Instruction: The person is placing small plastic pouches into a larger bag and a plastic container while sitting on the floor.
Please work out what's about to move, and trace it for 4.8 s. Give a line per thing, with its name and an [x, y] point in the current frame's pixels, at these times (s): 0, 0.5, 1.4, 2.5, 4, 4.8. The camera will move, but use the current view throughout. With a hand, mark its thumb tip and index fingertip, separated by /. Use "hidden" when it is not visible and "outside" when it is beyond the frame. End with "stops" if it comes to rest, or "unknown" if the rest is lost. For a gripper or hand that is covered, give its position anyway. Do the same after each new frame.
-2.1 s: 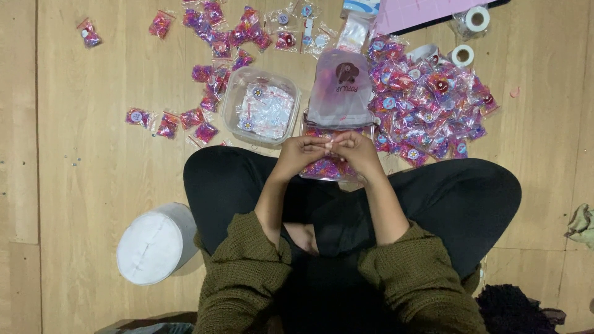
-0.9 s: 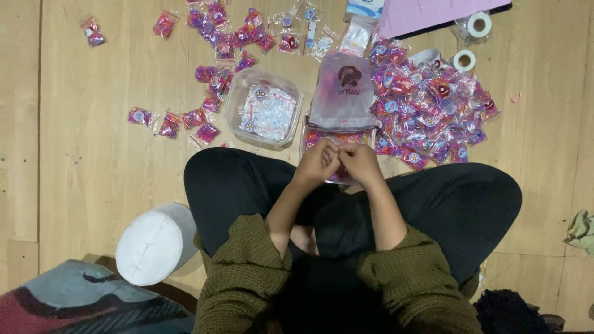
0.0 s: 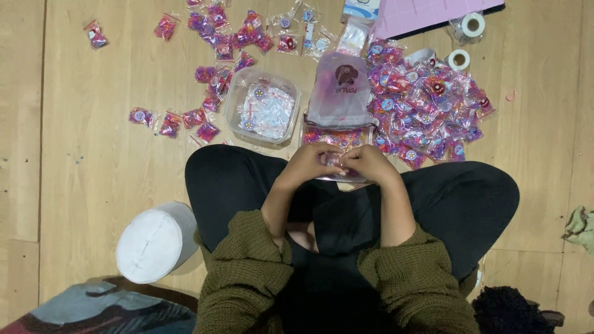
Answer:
small clear zip pouch with blue round charm: [332, 161] [325, 146] [323, 141] [330, 143] [324, 142] [321, 140]
left hand: [340, 176]/[342, 153] [337, 157]/[330, 139] [336, 154]/[327, 127] [338, 159]/[334, 136] [343, 153]/[336, 129] [338, 146]/[328, 124]
right hand: [341, 166]/[340, 168] [346, 145]/[342, 142] [330, 157]/[331, 157] [340, 147]/[342, 136] [360, 120]/[347, 132] [328, 175]/[332, 154]

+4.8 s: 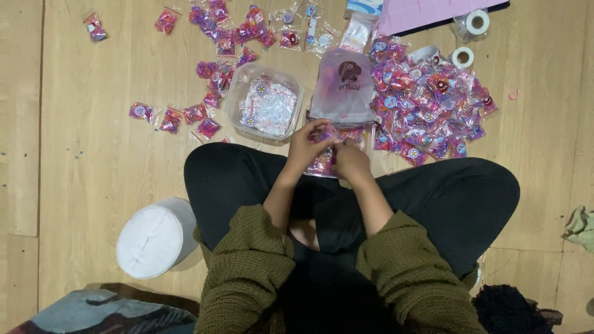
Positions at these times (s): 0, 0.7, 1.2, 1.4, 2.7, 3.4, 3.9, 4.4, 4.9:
small clear zip pouch with blue round charm: [322, 135] [325, 135] [330, 138] [331, 139] [328, 140] [338, 140] [333, 135] stops
left hand: [339, 142]/[330, 120] [338, 146]/[332, 122] [340, 152]/[338, 127] [341, 152]/[339, 129] [341, 150]/[338, 130] [331, 137]/[335, 127] [328, 132]/[329, 119] [324, 129]/[326, 117] [330, 134]/[326, 119]
right hand: [329, 172]/[333, 151] [345, 150]/[342, 144] [350, 139]/[350, 132] [345, 143]/[345, 132] [335, 144]/[333, 142] [347, 133]/[346, 144] [345, 128]/[340, 137] [357, 117]/[351, 129] [339, 128]/[335, 135]

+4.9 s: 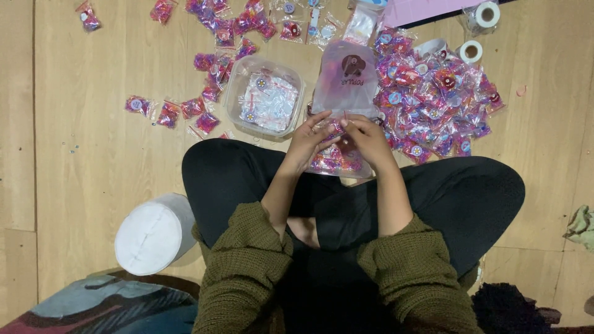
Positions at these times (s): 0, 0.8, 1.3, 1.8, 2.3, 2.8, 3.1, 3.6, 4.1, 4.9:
small clear zip pouch with blue round charm: [336, 127] [333, 124] [337, 126] [435, 84] stops
small clear zip pouch with round charm: hidden [252, 113] [252, 113] [252, 113] [252, 113] [256, 98] [258, 94] [261, 99] [325, 123] [346, 147]
left hand: [332, 128]/[329, 112] [334, 131]/[329, 111] [336, 137]/[337, 127] [295, 115]/[284, 96] [223, 94]/[215, 80] [256, 116]/[258, 100] [255, 114]/[255, 99] [263, 105]/[256, 94] [338, 124]/[321, 116] [350, 150]/[350, 135]
right hand: [342, 122]/[337, 129] [342, 125]/[341, 126] [350, 123]/[346, 126] [443, 90]/[447, 91] [436, 91]/[452, 98] [461, 91]/[465, 97] [462, 93]/[465, 99] [456, 92]/[463, 98] [354, 130]/[357, 122] [350, 137]/[345, 134]

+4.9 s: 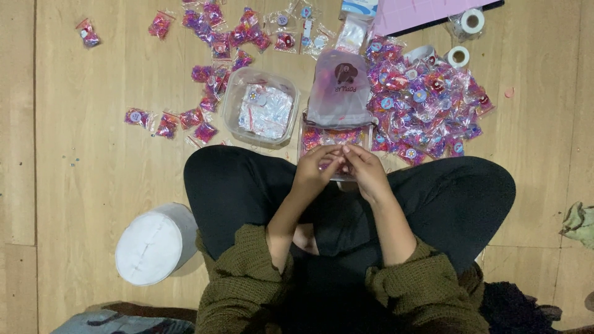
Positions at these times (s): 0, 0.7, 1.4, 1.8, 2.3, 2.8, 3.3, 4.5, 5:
small clear zip pouch with round charm: [338, 158] [333, 149] [328, 149] [327, 147] [328, 152] [328, 149] [320, 140] [319, 139] [315, 139]
left hand: [342, 160]/[341, 146] [330, 147]/[331, 141] [327, 147]/[324, 141] [324, 145]/[322, 143] [329, 155]/[335, 141] [334, 158]/[335, 138] [332, 146]/[324, 128] [334, 146]/[322, 124] [330, 144]/[320, 125]
right hand: [342, 148]/[337, 145] [337, 143]/[335, 142] [331, 150]/[331, 143] [334, 148]/[328, 144] [330, 150]/[330, 144] [333, 147]/[335, 144] [339, 140]/[339, 136] [315, 147]/[317, 141] [335, 145]/[336, 139]

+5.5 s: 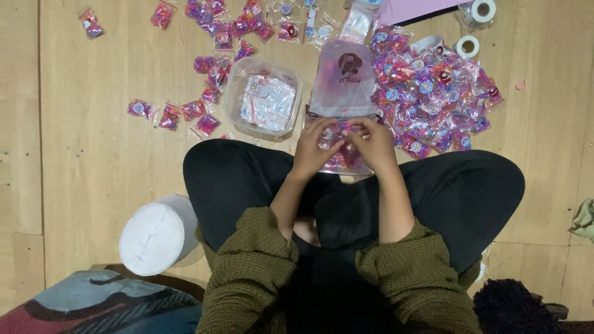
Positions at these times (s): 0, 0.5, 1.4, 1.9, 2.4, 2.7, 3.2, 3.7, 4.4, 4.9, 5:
left hand: [344, 143]/[337, 121] [346, 146]/[342, 126] [342, 142]/[339, 124] [344, 143]/[339, 124] [340, 141]/[333, 122] [342, 140]/[333, 121] [341, 139]/[332, 119] [344, 142]/[340, 125] [335, 132]/[321, 111] [339, 137]/[334, 118] [340, 138]/[335, 119]
right hand: [344, 134]/[347, 122] [345, 137]/[343, 133] [341, 129]/[336, 137] [343, 126]/[338, 135] [358, 112]/[349, 114] [356, 114]/[348, 109] [354, 111]/[353, 116] [344, 118]/[331, 121] [337, 145]/[335, 144] [346, 126]/[348, 117] [342, 129]/[343, 120]

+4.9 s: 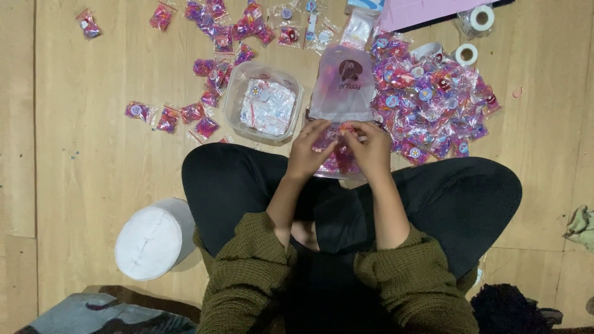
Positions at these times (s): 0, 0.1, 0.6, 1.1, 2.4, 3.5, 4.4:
small clear zip pouch with round charm: [325, 138] [326, 139] [327, 141] [330, 136] [331, 128] stops
left hand: [335, 144]/[330, 124] [336, 144]/[332, 125] [337, 145]/[335, 126] [343, 144]/[330, 117] [323, 128]/[323, 117] [333, 135]/[327, 121] [337, 134]/[330, 119]
right hand: [342, 133]/[344, 124] [339, 136]/[339, 127] [340, 137]/[340, 128] [353, 122]/[349, 129] [347, 119]/[341, 127] [344, 117]/[341, 127] [348, 123]/[343, 130]

